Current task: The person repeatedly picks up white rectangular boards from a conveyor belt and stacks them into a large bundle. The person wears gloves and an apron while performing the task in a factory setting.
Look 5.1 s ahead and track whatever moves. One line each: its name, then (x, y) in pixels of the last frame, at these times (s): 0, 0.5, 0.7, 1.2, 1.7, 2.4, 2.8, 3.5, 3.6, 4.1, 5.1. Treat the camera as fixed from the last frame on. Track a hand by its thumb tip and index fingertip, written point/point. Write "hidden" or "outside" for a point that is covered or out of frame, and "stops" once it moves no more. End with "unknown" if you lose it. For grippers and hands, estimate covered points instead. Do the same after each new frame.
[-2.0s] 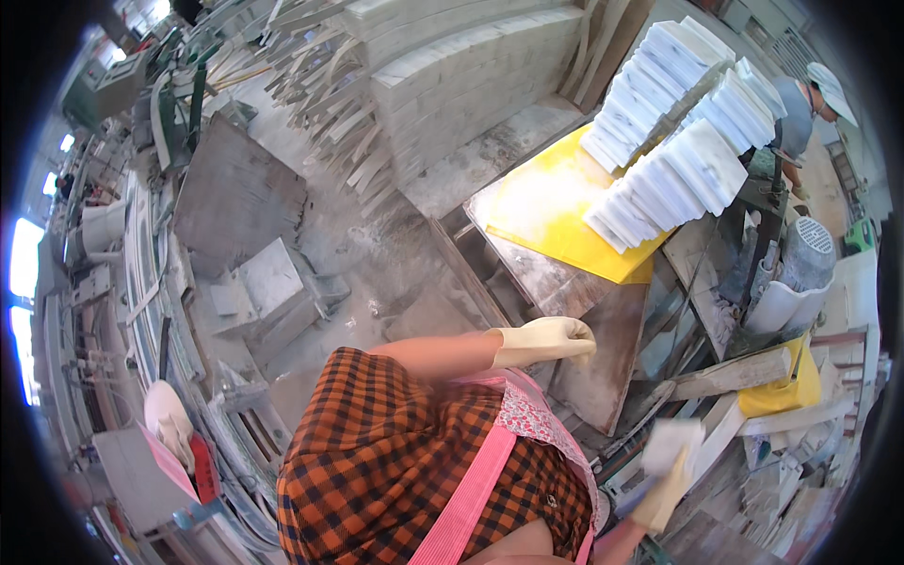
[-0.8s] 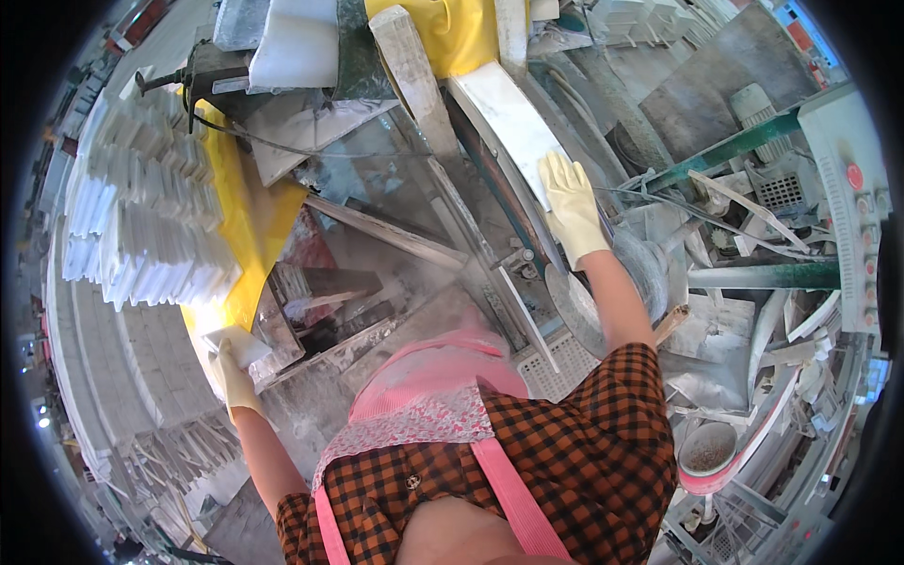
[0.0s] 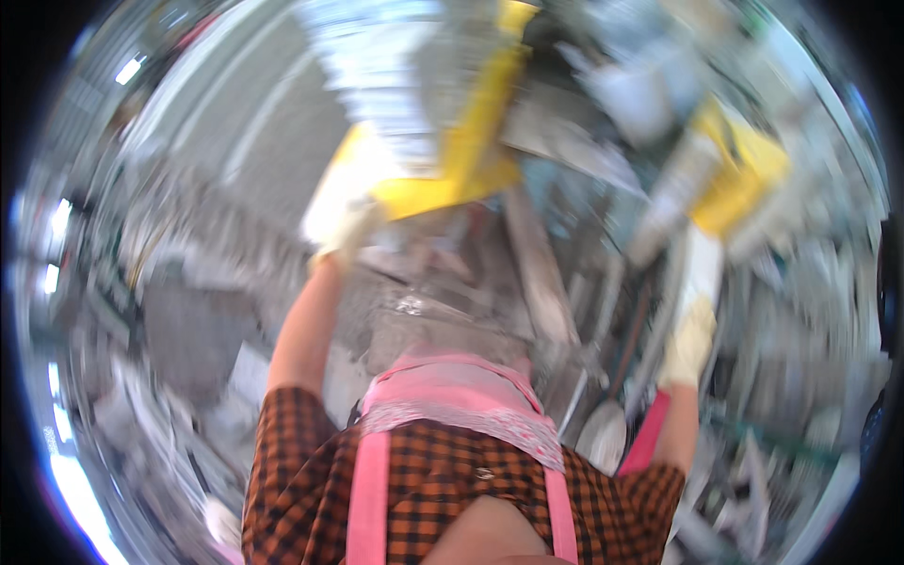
stack of white marble tiles: (353, 209) (368, 194) (381, 205) (364, 205) (345, 205) (347, 200) (346, 195) (359, 209) (361, 212) (373, 216) (372, 200)
white marble tiles: (699, 290) (392, 237) (321, 191) hidden hidden hidden hidden hidden hidden hidden hidden
white marble tiles: hidden hidden hidden (694, 265) (699, 253) (692, 331) (696, 317) (700, 282) (634, 252) (351, 187) hidden
left hand: (374, 205)/(373, 206) (385, 185)/(383, 203) (385, 187)/(381, 192) (369, 195)/(357, 187) (350, 194)/(343, 185) (350, 188)/(343, 180) (347, 188)/(339, 181) (376, 191)/(355, 195) (379, 189)/(365, 204) (384, 185)/(379, 210) (368, 227)/(348, 167)
right hand: (689, 318)/(700, 297) (493, 234)/(496, 224) (393, 200)/(405, 194) (443, 238)/(451, 217) (680, 242)/(701, 234) (652, 382)/(689, 353) (678, 347)/(701, 327) (692, 285)/(703, 280) (649, 250)/(648, 249) (385, 199)/(402, 178) (396, 164)/(396, 162)

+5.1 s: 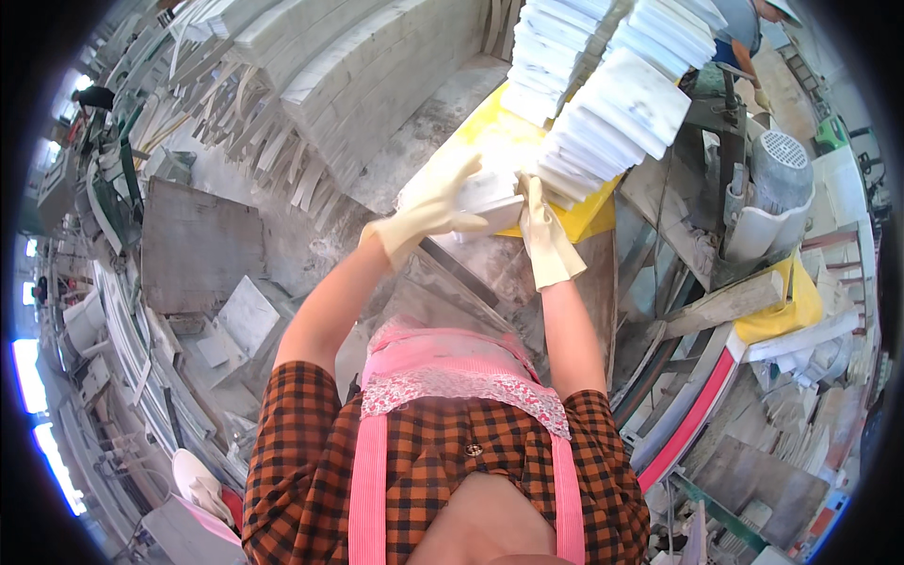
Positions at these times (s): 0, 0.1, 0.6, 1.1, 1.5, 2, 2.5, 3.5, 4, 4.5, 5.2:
stack of white marble tiles: (490, 201) (483, 206) (488, 210) (480, 212) (490, 229) (463, 150) (467, 77) (512, 64) (510, 36) (513, 54) (510, 51)
left hand: (477, 228)/(475, 152) (478, 229)/(443, 169) (493, 238)/(449, 185) (490, 237)/(474, 204) (397, 203)/(396, 171) (295, 107)/(304, 107) (387, 7)/(391, 11) outside outside outside outside
right hand: (534, 177)/(523, 167) (533, 176)/(517, 167) (526, 194)/(508, 183) (490, 223)/(460, 179) (500, 243)/(496, 207) (450, 168)/(490, 138) (456, 82)/(485, 74) (503, 61)/(529, 67) (503, 32)/(528, 39) (504, 49)/(530, 57) (503, 47)/(528, 56)

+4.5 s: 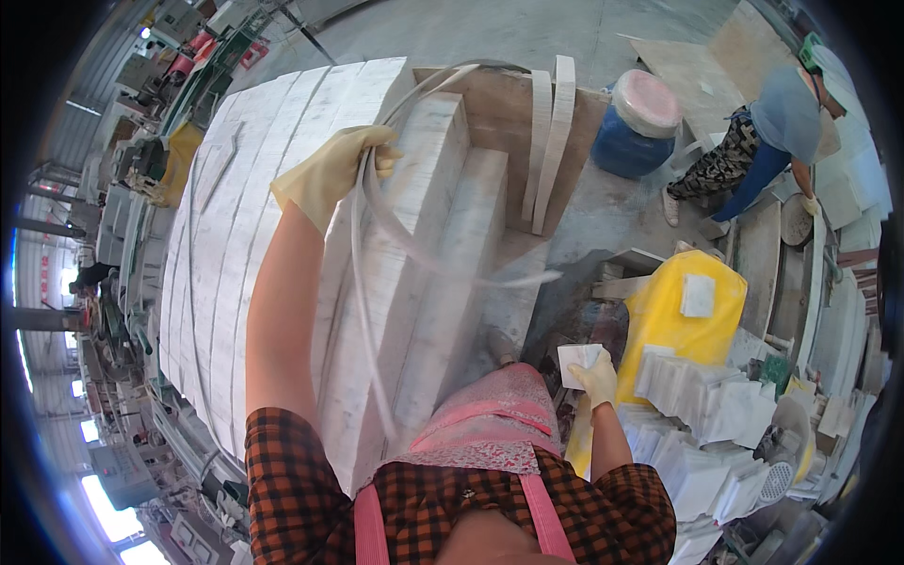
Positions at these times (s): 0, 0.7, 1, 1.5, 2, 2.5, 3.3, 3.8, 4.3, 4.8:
stack of white marble tiles: (579, 364) (577, 368) (581, 380) (586, 377) (584, 387) (579, 370) (573, 336) (461, 234) (478, 262) (469, 245)
long white foam strip: (373, 148) (475, 114) (487, 89) (540, 87) (535, 95) (480, 122) (448, 186) (359, 322) (375, 371) (372, 283)
long white foam strip: (359, 198) (467, 198) (483, 146) (496, 102) (499, 106) (448, 118) (432, 175) (341, 299) (359, 341) (362, 266)
left hand: (387, 130)/(393, 139) (483, 121)/(471, 124) (488, 105)/(459, 101) (564, 117)/(538, 107) (524, 140)/(521, 133) (453, 112)/(468, 122) (432, 215)/(447, 222) (324, 395)/(321, 391) (343, 427)/(350, 430) (343, 370)/(347, 379)
right hand: (571, 367)/(595, 351) (570, 371)/(594, 357) (574, 381)/(597, 370) (578, 379)/(600, 367) (576, 386)/(597, 378) (570, 373)/(596, 361) (563, 340)/(586, 318) (457, 247)/(474, 206) (468, 273)/(482, 243) (470, 251)/(479, 226)

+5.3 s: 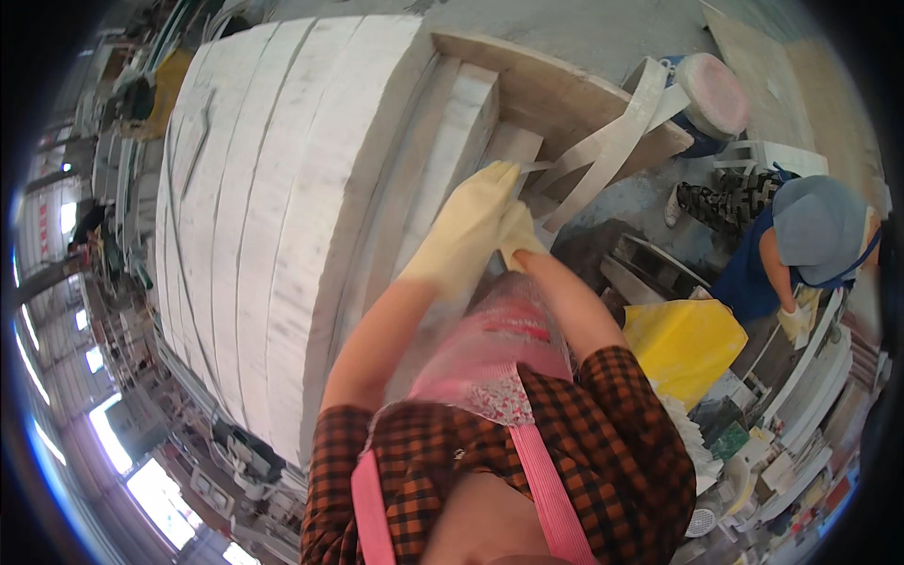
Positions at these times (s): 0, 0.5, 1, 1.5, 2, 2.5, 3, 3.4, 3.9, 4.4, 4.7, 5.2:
stack of white marble tiles: (481, 231) (484, 235) (519, 150) (502, 67) (457, 64) (452, 57) (467, 53) (469, 50) (454, 45) (455, 46) (457, 43) (452, 39)
long white foam strip: (459, 226) (470, 145) (425, 146) (395, 224) (380, 224) stops
long white foam strip: (395, 212) (395, 212) (395, 212) (395, 212) (395, 212) (395, 212) (395, 212) (395, 212) (395, 212) (405, 222) (410, 223) (420, 218)
left hand: (505, 214)/(506, 173) (474, 174)/(472, 139) (438, 171)/(431, 142) (453, 174)/(445, 147) (452, 175)/(442, 146) (460, 150)/(439, 122) (450, 149)/(434, 124) (441, 158)/(428, 132) (424, 179)/(416, 153) (428, 150)/(429, 135) (430, 142)/(431, 127) (434, 129)/(429, 117)
right hand: (468, 226)/(477, 195) (483, 255)/(495, 222) (510, 174)/(541, 131) (494, 88)/(518, 46) (464, 78)/(466, 35) (457, 66)/(445, 15) (488, 76)/(517, 61) (466, 57)/(488, 49) (466, 29)/(492, 3) (453, 52)/(460, 10) stops

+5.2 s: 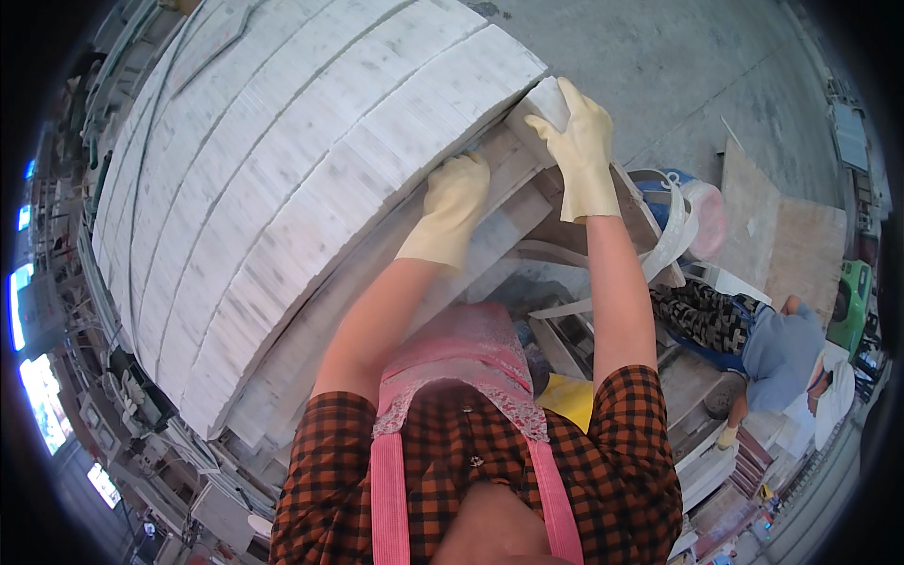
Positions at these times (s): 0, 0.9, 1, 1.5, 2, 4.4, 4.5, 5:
stack of white marble tiles: (541, 113) (573, 127) stops
long white foam strip: (395, 268) (395, 268) (395, 268) (395, 268) (395, 268) (346, 328) (334, 329) (284, 323)
left hand: (464, 177)/(463, 160) (412, 295)/(414, 265) (382, 316)/(380, 291) (361, 316)/(359, 296) (318, 412)/(332, 392) (331, 381)/(319, 372) (310, 395)/(299, 384) (254, 420)/(244, 413)
right hand: (531, 119)/(560, 83) (590, 91)/(618, 67) (638, 121)/(648, 106) (585, 117)/(594, 122) (554, 162)/(556, 145) (400, 219)/(407, 211) (402, 215)/(404, 207) (405, 213)/(406, 204)

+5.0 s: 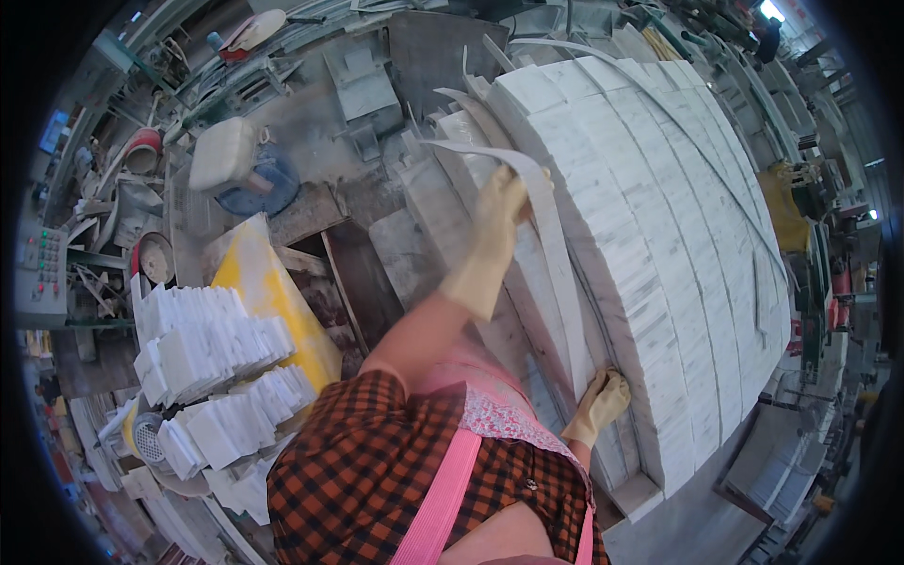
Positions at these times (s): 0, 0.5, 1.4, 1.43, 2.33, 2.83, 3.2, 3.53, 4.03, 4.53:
long white foam strip: (548, 226) (492, 203) (521, 302) (520, 302) (536, 159) (536, 159) (536, 159) hidden hidden hidden
left hand: (525, 182)/(525, 165) (478, 147)/(488, 150) (543, 263)/(551, 227) (547, 260)/(553, 224) (510, 282)/(519, 273) (301, 229)/(309, 234) (285, 198)/(292, 200) (253, 206)/(257, 208) (212, 233)/(214, 236) (171, 274)/(173, 278)
right hand: (604, 371)/(608, 371) (606, 374)/(610, 374) (562, 352)/(578, 327) (563, 350)/(579, 327) (496, 175)/(493, 149) (513, 186)/(508, 166) (491, 112)/(492, 113) (385, 45)/(396, 59) (194, 176)/(200, 170) (149, 271)/(132, 280)

